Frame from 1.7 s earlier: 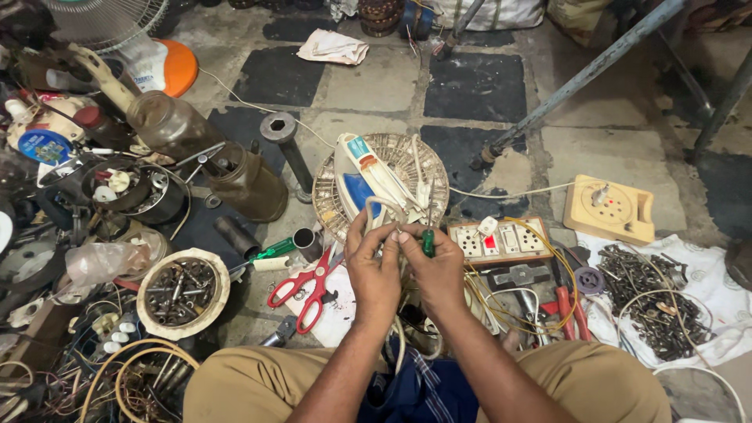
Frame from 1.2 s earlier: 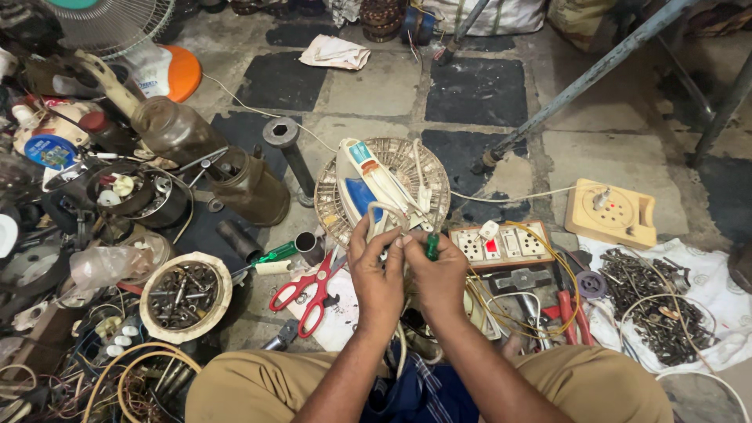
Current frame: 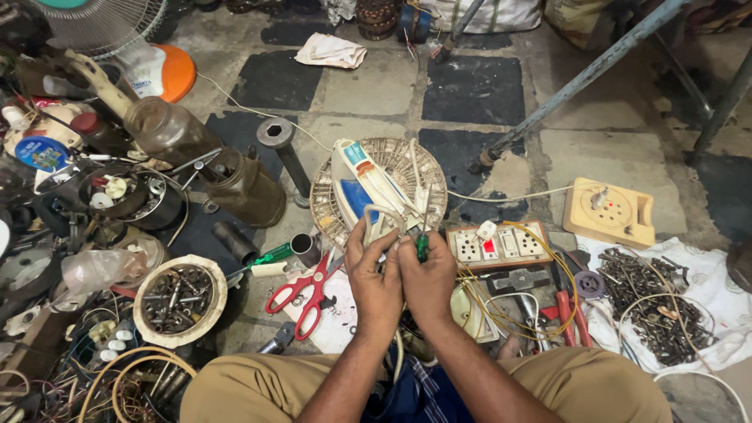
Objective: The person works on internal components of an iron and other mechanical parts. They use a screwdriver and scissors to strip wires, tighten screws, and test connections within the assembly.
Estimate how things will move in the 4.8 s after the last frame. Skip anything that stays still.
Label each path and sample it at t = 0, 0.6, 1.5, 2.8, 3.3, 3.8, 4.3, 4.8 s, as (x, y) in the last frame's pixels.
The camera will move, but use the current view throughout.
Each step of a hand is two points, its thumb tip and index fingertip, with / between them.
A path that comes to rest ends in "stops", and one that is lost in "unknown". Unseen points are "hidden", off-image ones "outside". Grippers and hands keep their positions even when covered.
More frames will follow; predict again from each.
green-handled screwdriver: (423, 236) (419, 234) (418, 234) (409, 234) (410, 234) (423, 241) (442, 254) (450, 275)
right hand: (405, 239)/(406, 251) (405, 235)/(408, 251) (402, 235)/(409, 251) (400, 238)/(407, 248) (400, 240)/(405, 246) (408, 242)/(419, 245) (441, 267)/(440, 237) (447, 286)/(444, 260)

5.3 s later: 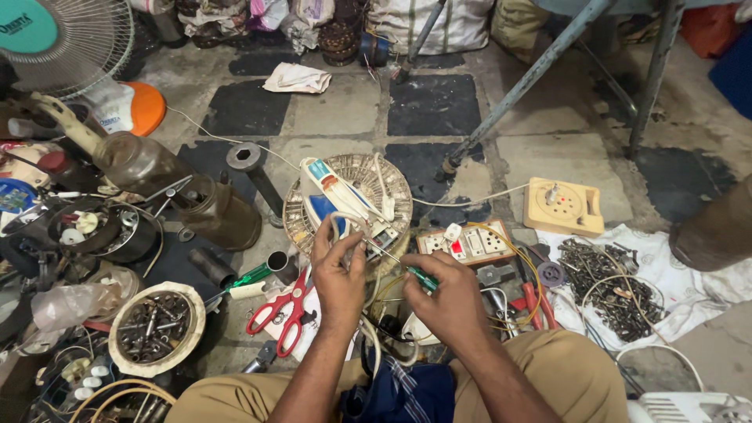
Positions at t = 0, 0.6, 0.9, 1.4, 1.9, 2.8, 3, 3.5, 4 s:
green-handled screwdriver: (407, 268) (409, 267) (406, 266) (398, 263) (401, 267) (395, 259) (393, 260) (388, 259) (392, 269)
off-white power cord: (342, 216) (355, 213) (352, 213) (349, 213) (318, 224) (308, 225) (305, 221) (298, 218) (297, 222)
right hand: (408, 277)/(404, 259) (411, 279)/(407, 258) (409, 277)/(405, 258) (401, 269)/(400, 260) (398, 272)/(404, 263) (403, 263)/(404, 261) (399, 264)/(399, 260) (392, 265)/(393, 262) (384, 272)/(388, 260)

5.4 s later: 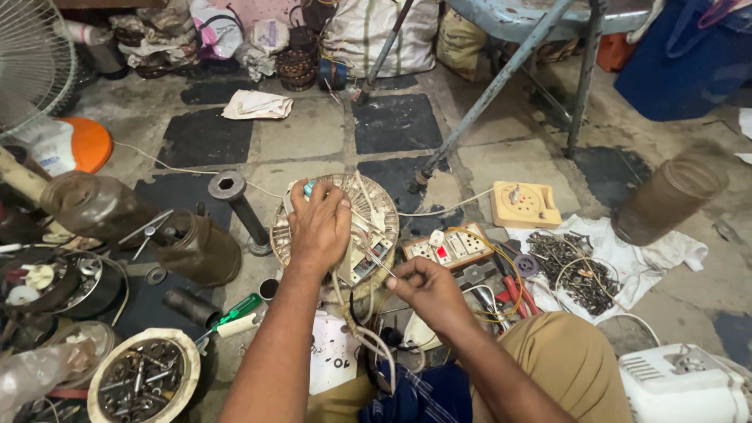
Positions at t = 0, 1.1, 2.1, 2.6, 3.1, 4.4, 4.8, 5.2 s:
green-handled screwdriver: (391, 275) (408, 293) (398, 278) (409, 273) (393, 241) (403, 292) (396, 286) (392, 288)
left hand: (346, 204)/(347, 202) (344, 209)/(346, 205) (376, 251)/(358, 207) (369, 239)/(365, 207) (372, 258)/(367, 217) (356, 243)/(371, 221) (361, 230)/(370, 222) (361, 226)/(369, 221)
right hand: (390, 280)/(392, 277) (392, 273)/(389, 279) (390, 282)/(394, 269) (399, 276)/(405, 262) (370, 245)/(373, 227) (402, 300)/(398, 279) (395, 297)/(391, 274) (392, 297)/(387, 276)

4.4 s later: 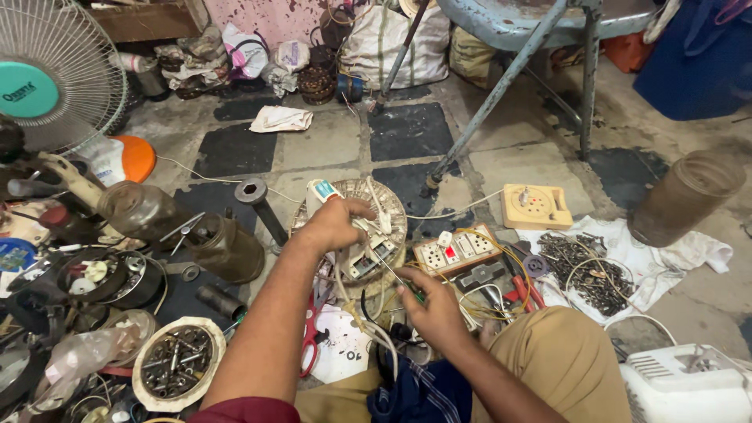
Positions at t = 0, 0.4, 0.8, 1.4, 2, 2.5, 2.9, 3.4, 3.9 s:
green-handled screwdriver: (403, 283) (396, 277) (391, 279) (386, 266) (405, 280) (398, 280) (381, 266) (393, 270) (404, 265)
left hand: (361, 238)/(375, 219) (365, 227)/(374, 220) (365, 223)/(374, 219) (366, 223)/(375, 218) (366, 220)/(374, 216) stops
right hand: (402, 291)/(398, 271) (394, 287)/(391, 266) (391, 287)/(386, 268) (392, 271)/(386, 263) (397, 265)/(384, 259) (391, 267)/(380, 261) (385, 273)/(379, 256) (391, 275)/(388, 257) (398, 270)/(395, 251)

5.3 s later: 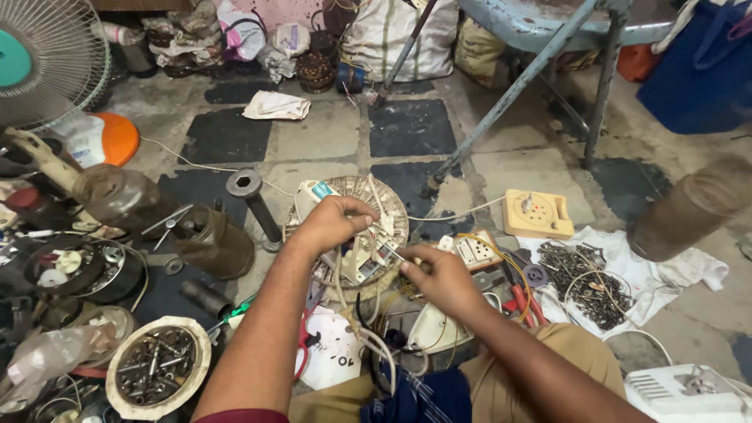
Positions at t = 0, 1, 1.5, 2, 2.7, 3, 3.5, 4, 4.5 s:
green-handled screwdriver: (409, 262) (428, 276) (491, 303) (465, 324) (426, 338) hidden hidden hidden (369, 187)
left hand: (370, 223)/(376, 219) (362, 215)/(366, 206) (395, 422)/(394, 410) outside/(402, 410) (291, 353)/(294, 340) (248, 308)/(248, 300) (257, 278)/(259, 272) (260, 274)/(258, 265) (300, 282)/(295, 269)
right hand: (407, 270)/(400, 261) (425, 264)/(411, 257) (490, 283)/(480, 268) (458, 324)/(454, 305) (430, 351)/(421, 328) (430, 315)/(412, 305) (410, 335)/(401, 328) (429, 327)/(413, 311) (352, 201)/(364, 175)

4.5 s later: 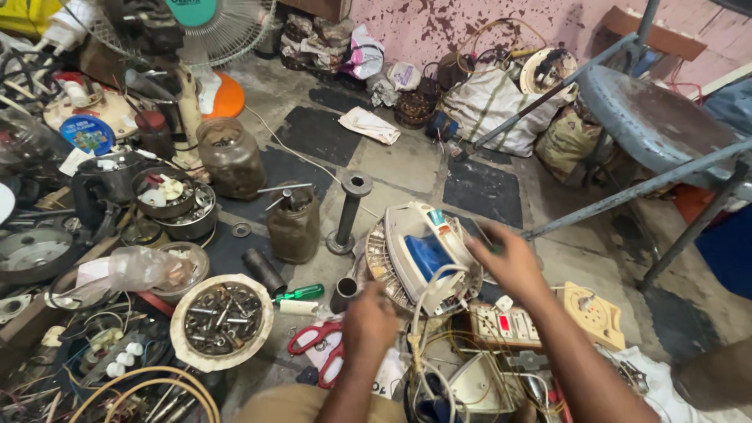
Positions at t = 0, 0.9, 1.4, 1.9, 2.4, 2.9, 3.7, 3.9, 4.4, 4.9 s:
green-handled screwdriver: (486, 240) hidden hidden hidden hidden (443, 298) (476, 334) (447, 358) (300, 348) (331, 364)
white and blue clothes iron: (428, 256) (431, 263) (435, 265) (433, 270) (419, 270) (432, 258) stops
red-handled scissors: (325, 344) (325, 344) (325, 344) (325, 344) (325, 344) (325, 344) (325, 344) (325, 344) (320, 341) (348, 346)
off-white power cord: (417, 308) (419, 312) (421, 312) (410, 303) (382, 310) (376, 277) stops
left hand: (383, 301)/(379, 287) (406, 316)/(395, 293) (407, 293)/(392, 284) (389, 287)/(384, 294) (372, 257)/(369, 273) (359, 234)/(358, 233) (317, 303)/(314, 299) (283, 239)/(273, 229) (153, 253)/(145, 246) (158, 250)/(151, 243)
right hand: (470, 246)/(480, 227) (442, 228)/(447, 237) (448, 268)/(451, 271) (457, 292)/(455, 310) (436, 298)/(433, 318) (431, 292)/(416, 311) (465, 339)/(467, 336) (437, 350)/(432, 341) (315, 351)/(302, 342) (339, 373)/(329, 358)

